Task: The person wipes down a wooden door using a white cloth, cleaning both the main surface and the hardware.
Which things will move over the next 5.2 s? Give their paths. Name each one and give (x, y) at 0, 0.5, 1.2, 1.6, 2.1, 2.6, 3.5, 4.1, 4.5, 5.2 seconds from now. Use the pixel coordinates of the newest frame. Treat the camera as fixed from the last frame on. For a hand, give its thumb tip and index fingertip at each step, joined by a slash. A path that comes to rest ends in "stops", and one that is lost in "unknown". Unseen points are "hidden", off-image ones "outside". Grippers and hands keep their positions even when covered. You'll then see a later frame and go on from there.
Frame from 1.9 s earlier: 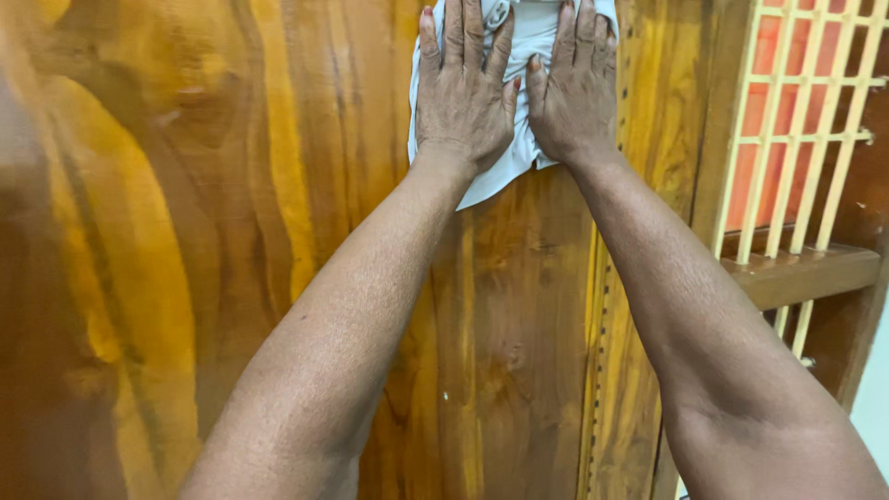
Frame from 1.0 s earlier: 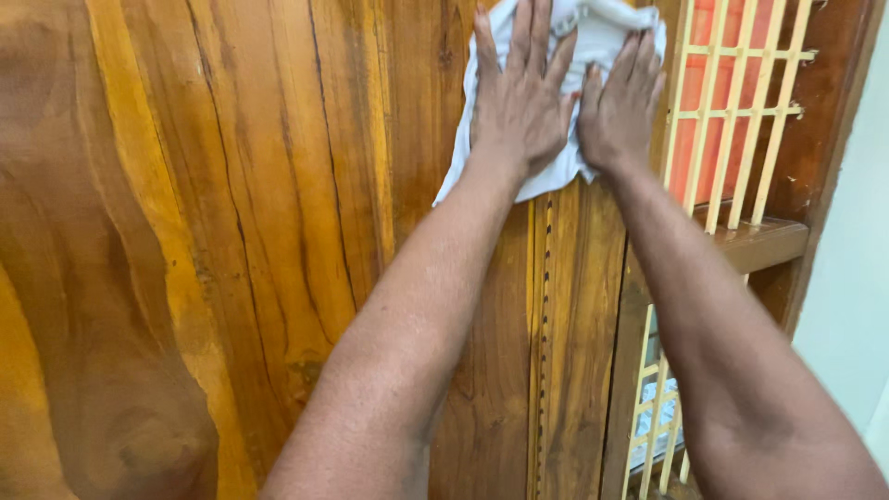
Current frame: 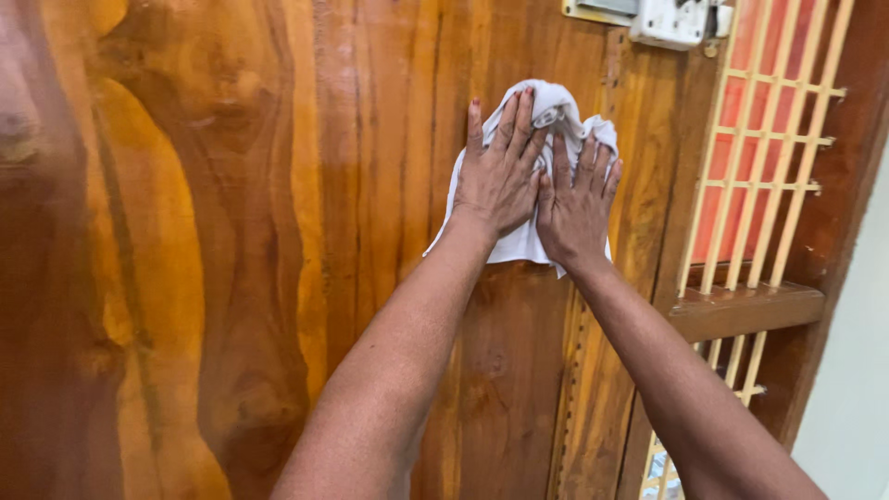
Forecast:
white cloth: (535, 176) (473, 164) (319, 135) (231, 122) (59, 126) outside (248, 225) (459, 243) (548, 246) (620, 330)
left hand: (543, 173)/(543, 118) (478, 160)/(473, 101) (319, 133)/(296, 66) (228, 117)/(191, 44) (38, 117)/outside outside (246, 231)/(197, 165) (454, 257)/(443, 202) (537, 265)/(536, 210) (611, 353)/(614, 309)
right hand: (543, 179)/(560, 136) (483, 163)/(497, 119) (322, 134)/(328, 82) (225, 120)/(228, 61) (41, 125)/(17, 53) outside (263, 234)/(268, 177) (472, 246)/(492, 201) (563, 247)/(591, 215) (643, 332)/(649, 311)

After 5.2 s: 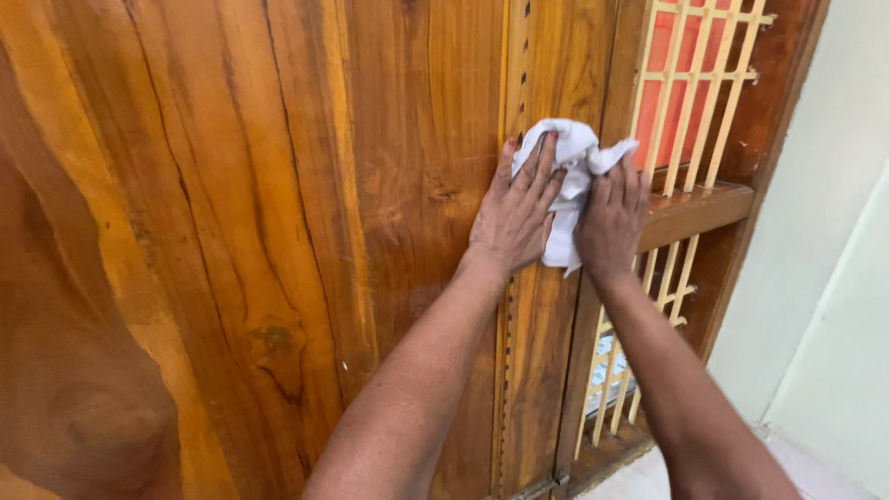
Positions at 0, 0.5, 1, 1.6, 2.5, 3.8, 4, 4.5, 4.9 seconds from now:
white cloth: (567, 187) (562, 193) (466, 190) (210, 193) outside outside outside (88, 376) (215, 288)
left hand: (556, 214)/(560, 161) (541, 216)/(535, 164) (432, 204)/(420, 149) (156, 219)/(111, 156) outside outside outside (88, 392)/(29, 336) (220, 301)/(174, 234)
right hand: (592, 187)/(599, 161) (533, 204)/(560, 163) (459, 195)/(470, 141) (210, 197)/(183, 134) outside outside outside (132, 395)/(71, 364) (240, 301)/(203, 265)

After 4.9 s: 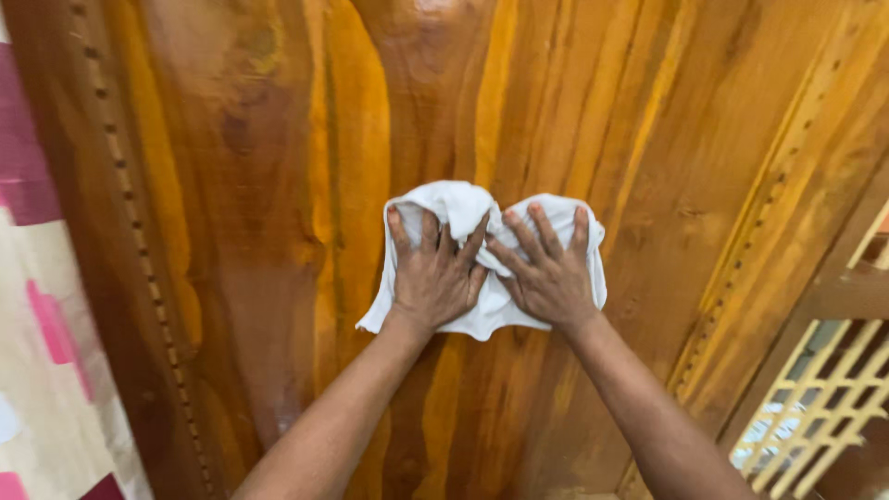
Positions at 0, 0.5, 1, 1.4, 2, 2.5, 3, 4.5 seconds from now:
white cloth: (489, 257) (578, 303) (598, 374) (650, 365) (647, 450) (627, 422) (559, 407) (262, 335)
left hand: (487, 268)/(486, 211) (580, 318)/(579, 276) (599, 389)/(607, 357) (671, 387)/(676, 349) (644, 470)/(658, 451) (616, 433)/(628, 406) (547, 420)/(546, 396) (250, 364)/(186, 326)
right hand: (495, 272)/(488, 238) (597, 305)/(599, 277) (611, 381)/(631, 357) (680, 357)/(704, 335) (669, 458)/(689, 443) (642, 420)/(666, 401) (567, 407)/(588, 379) (244, 333)/(230, 297)

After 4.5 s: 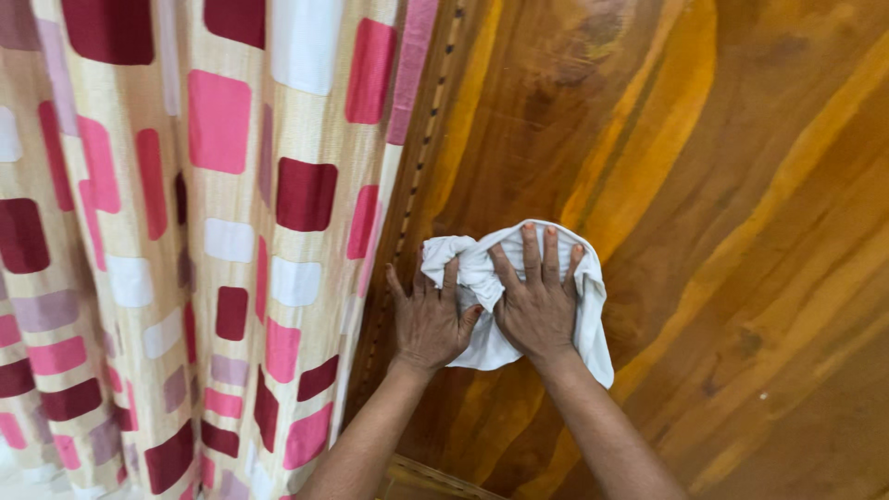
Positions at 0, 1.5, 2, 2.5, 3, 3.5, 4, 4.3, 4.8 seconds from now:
white cloth: (507, 289) (432, 365) (432, 355) (508, 428) (625, 421) outside outside outside outside
left hand: (483, 309)/(451, 257) (410, 359)/(384, 340) (417, 369)/(386, 341) (496, 441)/(486, 393) (608, 435)/(625, 400) outside outside outside outside
right hand: (493, 281)/(494, 246) (437, 368)/(436, 342) (422, 363)/(418, 329) (515, 438)/(513, 407) (630, 428)/(651, 406) outside outside outside outside

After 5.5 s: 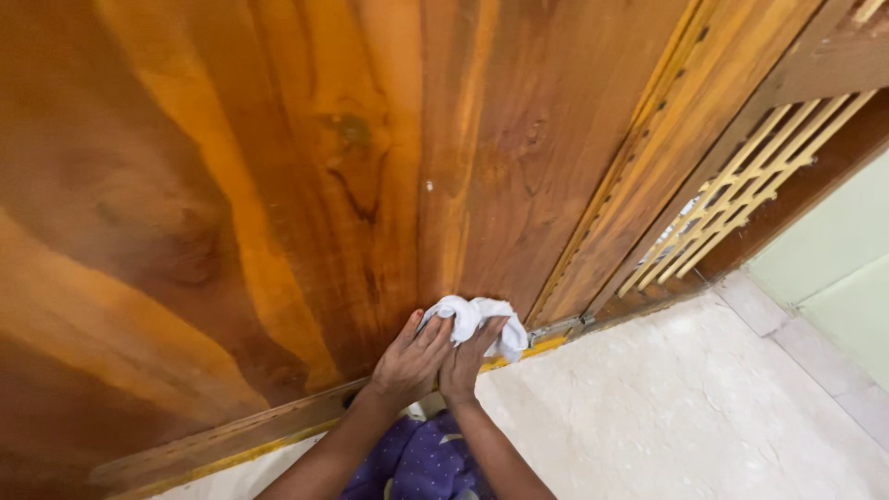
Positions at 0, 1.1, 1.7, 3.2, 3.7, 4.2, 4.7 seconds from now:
white cloth: (472, 322) (226, 310) (70, 441) outside hidden hidden outside
left hand: (444, 361)/(449, 330) (195, 386)/(99, 337) (6, 488)/outside unknown
right hand: (460, 327)/(504, 311) (281, 328)/(245, 297) (183, 452)/(135, 425) outside unknown

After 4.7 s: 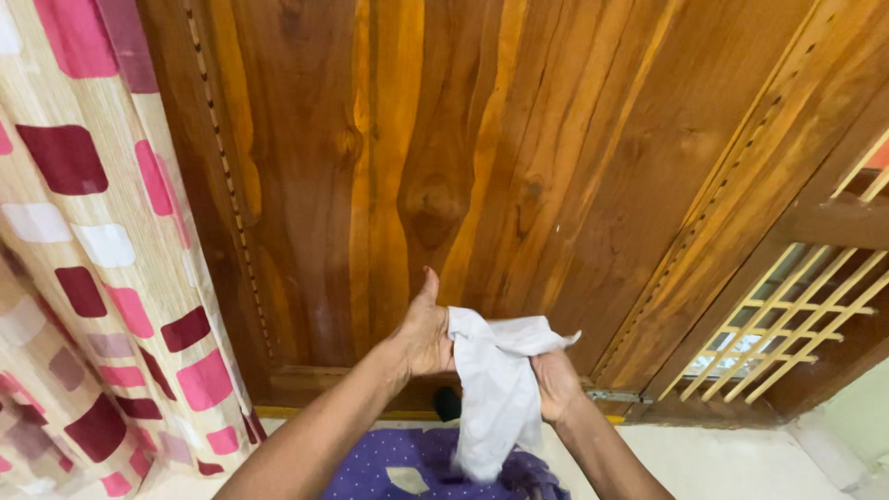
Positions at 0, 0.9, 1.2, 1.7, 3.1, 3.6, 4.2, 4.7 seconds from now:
white cloth: (497, 382) (490, 284) (476, 267) (489, 83) outside outside outside outside
left hand: (432, 259)/(494, 303) (435, 221)/(443, 187) (405, 175)/(404, 169) (445, 28)/outside outside outside outside outside
right hand: (524, 315)/(489, 315) (605, 258)/(578, 254) (566, 234)/(555, 235) (586, 21)/outside outside outside outside outside

